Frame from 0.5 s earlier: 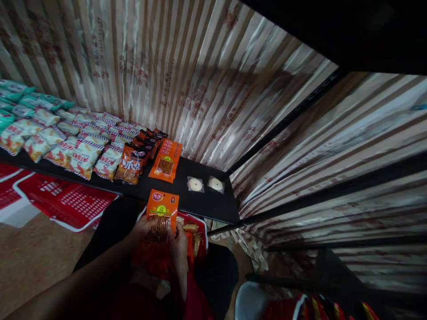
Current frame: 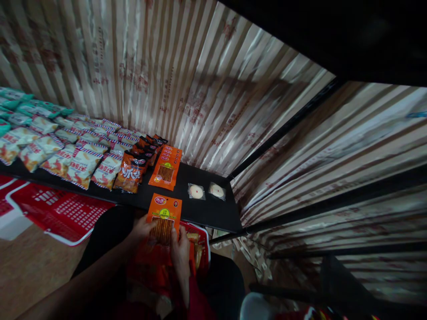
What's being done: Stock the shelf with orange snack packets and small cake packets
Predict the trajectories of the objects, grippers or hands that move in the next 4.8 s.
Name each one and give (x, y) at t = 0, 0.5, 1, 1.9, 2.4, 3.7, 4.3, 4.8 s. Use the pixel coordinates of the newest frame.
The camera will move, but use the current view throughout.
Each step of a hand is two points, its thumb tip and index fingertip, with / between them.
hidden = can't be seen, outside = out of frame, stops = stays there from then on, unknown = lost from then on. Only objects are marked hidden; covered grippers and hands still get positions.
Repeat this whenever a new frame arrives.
orange snack stick packet: (162, 225) (163, 213) (165, 198) (168, 179) (168, 178) (166, 179) stops
left hand: (161, 220)/(159, 217) (158, 206)/(159, 203) (162, 188)/(162, 187) (163, 170)/(161, 166) (164, 169)/(161, 166) (175, 171)/(176, 167) stops
right hand: (176, 229)/(172, 227) (177, 213)/(176, 209) (178, 197)/(179, 193) (177, 178)/(178, 175) stops

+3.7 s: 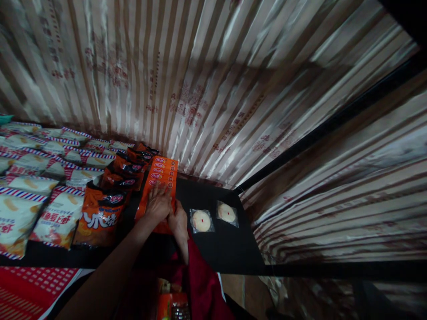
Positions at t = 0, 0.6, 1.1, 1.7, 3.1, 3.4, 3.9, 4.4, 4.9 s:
right hand: (171, 204)/(172, 199) (171, 206)/(172, 200) (172, 207)/(173, 200) (172, 207)/(173, 200) (171, 212)/(173, 202) (172, 211)/(173, 202) (177, 205)/(176, 196) (175, 194)/(175, 185) (176, 194)/(175, 184)

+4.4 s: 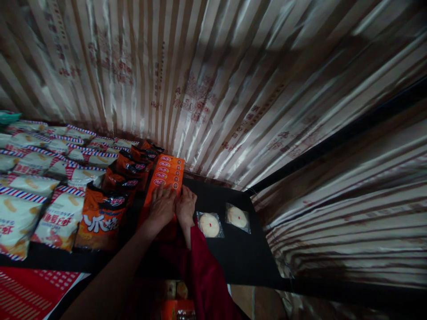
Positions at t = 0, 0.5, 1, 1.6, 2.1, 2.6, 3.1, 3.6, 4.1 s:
left hand: (173, 201)/(175, 191) (173, 202)/(176, 192) (174, 202)/(175, 192) (172, 202)/(175, 192) (172, 202)/(172, 191) (170, 202)/(170, 191) (170, 202)/(170, 191) (172, 201)/(172, 194) (180, 227)/(186, 222)
right hand: (181, 195)/(181, 186) (182, 195)/(181, 184) (183, 197)/(180, 185) (182, 196)/(179, 186) (182, 196)/(179, 186) (182, 197)/(180, 185) (189, 197)/(185, 188) (185, 208)/(179, 199) (188, 230)/(182, 217)

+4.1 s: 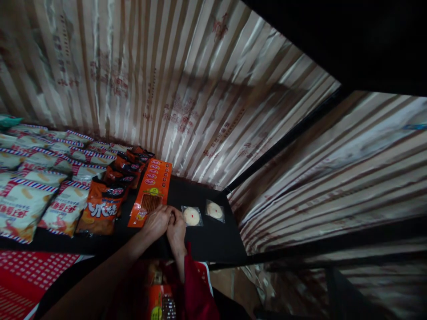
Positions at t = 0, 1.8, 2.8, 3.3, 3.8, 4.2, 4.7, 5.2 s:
orange snack stick packet: (163, 304) (163, 304) (172, 308) (165, 310) (157, 315) (157, 318) (156, 312) (157, 308)
left hand: (168, 215)/(173, 212) (151, 313)/(160, 285) (147, 308)/(148, 298) (149, 313)/(147, 309) (148, 314)/(155, 308) (149, 318)/(159, 312) (151, 296)/(151, 292) (150, 285)/(151, 282)
right hand: (174, 217)/(169, 208) (158, 308)/(154, 289) outside/(151, 304) unknown

